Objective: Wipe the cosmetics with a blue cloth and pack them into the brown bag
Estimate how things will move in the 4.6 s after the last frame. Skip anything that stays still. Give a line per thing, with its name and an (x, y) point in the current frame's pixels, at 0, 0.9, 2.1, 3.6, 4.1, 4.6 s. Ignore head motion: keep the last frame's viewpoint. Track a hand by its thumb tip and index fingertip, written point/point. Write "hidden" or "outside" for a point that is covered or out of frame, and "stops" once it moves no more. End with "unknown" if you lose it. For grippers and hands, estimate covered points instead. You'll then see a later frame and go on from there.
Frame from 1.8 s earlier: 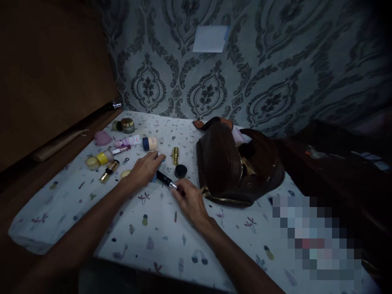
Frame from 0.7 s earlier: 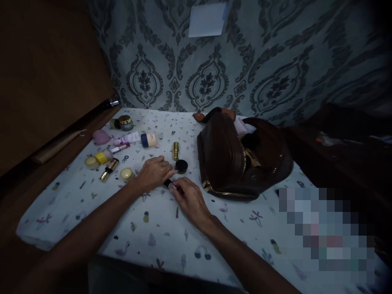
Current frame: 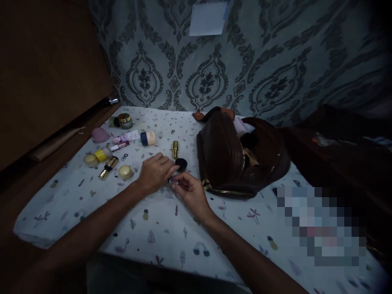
black cosmetic tube with silver cap: (170, 179) (166, 173) (183, 177) (178, 177) (186, 184) (187, 190)
left hand: (176, 164)/(168, 169) (166, 155)/(157, 162) (176, 160)/(173, 165) (177, 163)/(169, 172) (183, 170)/(179, 175) (182, 166)/(181, 166)
right hand: (171, 184)/(174, 182) (178, 172)/(178, 176) (184, 170)/(178, 168) (179, 184)/(177, 174) (177, 185)/(177, 178) (178, 188)/(181, 167)

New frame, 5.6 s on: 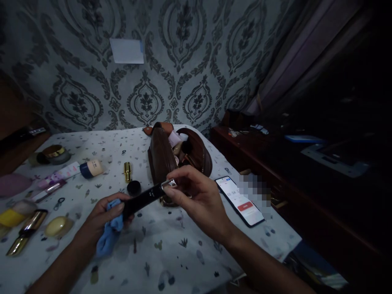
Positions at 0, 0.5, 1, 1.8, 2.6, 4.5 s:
black cosmetic tube with silver cap: (147, 198) (156, 198) (207, 144) (201, 160) (177, 187) hidden
blue cloth: (110, 229) (115, 234) (119, 230) (157, 182) (163, 188) (178, 128)
left hand: (129, 201)/(128, 199) (133, 209)/(134, 203) (138, 203)/(136, 209) (163, 169)/(165, 158) (170, 165)/(168, 162) (206, 96)/(183, 117)
right hand: (163, 188)/(166, 181) (179, 181)/(179, 176) (232, 133)/(238, 129) (225, 153)/(232, 147) (173, 207)/(168, 185) (177, 141)/(178, 135)

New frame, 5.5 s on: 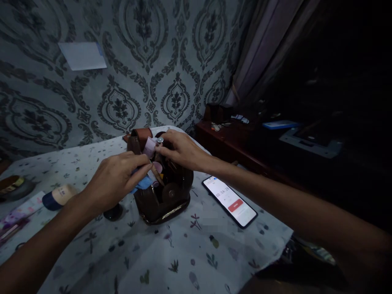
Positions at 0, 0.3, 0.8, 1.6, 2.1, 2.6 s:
black cosmetic tube with silver cap: (160, 144) (164, 152) (161, 156) (164, 154) (156, 151) (154, 140)
blue cloth: (141, 181) (131, 190) (129, 191) (128, 191) (125, 192) (124, 193)
left hand: (149, 165)/(147, 171) (138, 174)/(137, 184) (134, 177)/(137, 184) (135, 176)/(138, 183) (131, 178)/(138, 178) (129, 180)/(137, 177)
right hand: (156, 147)/(157, 149) (163, 151)/(158, 147) (159, 154)/(159, 151) (160, 150)/(162, 149) (160, 136)/(162, 138) (162, 124)/(166, 127)

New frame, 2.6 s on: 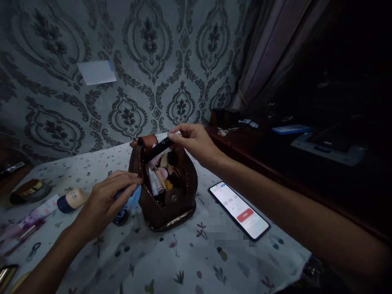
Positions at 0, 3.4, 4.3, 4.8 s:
black cosmetic tube with silver cap: (159, 148) (168, 163) hidden hidden
right hand: (167, 133)/(170, 136) (173, 167)/(167, 164) (166, 176)/(161, 174) unknown

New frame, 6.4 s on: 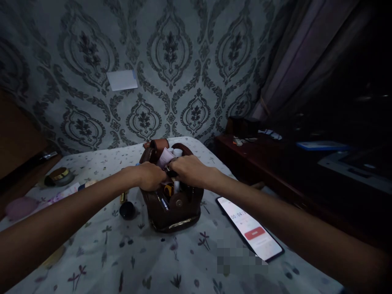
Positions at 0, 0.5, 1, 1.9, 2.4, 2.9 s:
blue cloth: hidden (156, 180) (155, 172) (159, 171) stops
left hand: (159, 183)/(161, 185) (158, 171)/(157, 177) (161, 164)/(165, 160) (159, 160)/(161, 159) (158, 159)/(160, 159) (157, 159)/(158, 161)
right hand: (173, 177)/(173, 171) (171, 171)/(171, 170) (168, 167)/(164, 156) (181, 187)/(178, 185) (175, 181)/(172, 181) (168, 171)/(168, 171)

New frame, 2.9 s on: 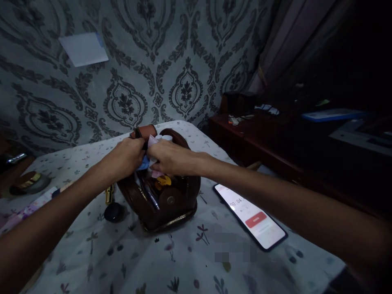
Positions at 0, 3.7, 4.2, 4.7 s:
blue cloth: (143, 164) (133, 169) stops
left hand: (141, 150)/(143, 153) (135, 159)/(140, 159) unknown

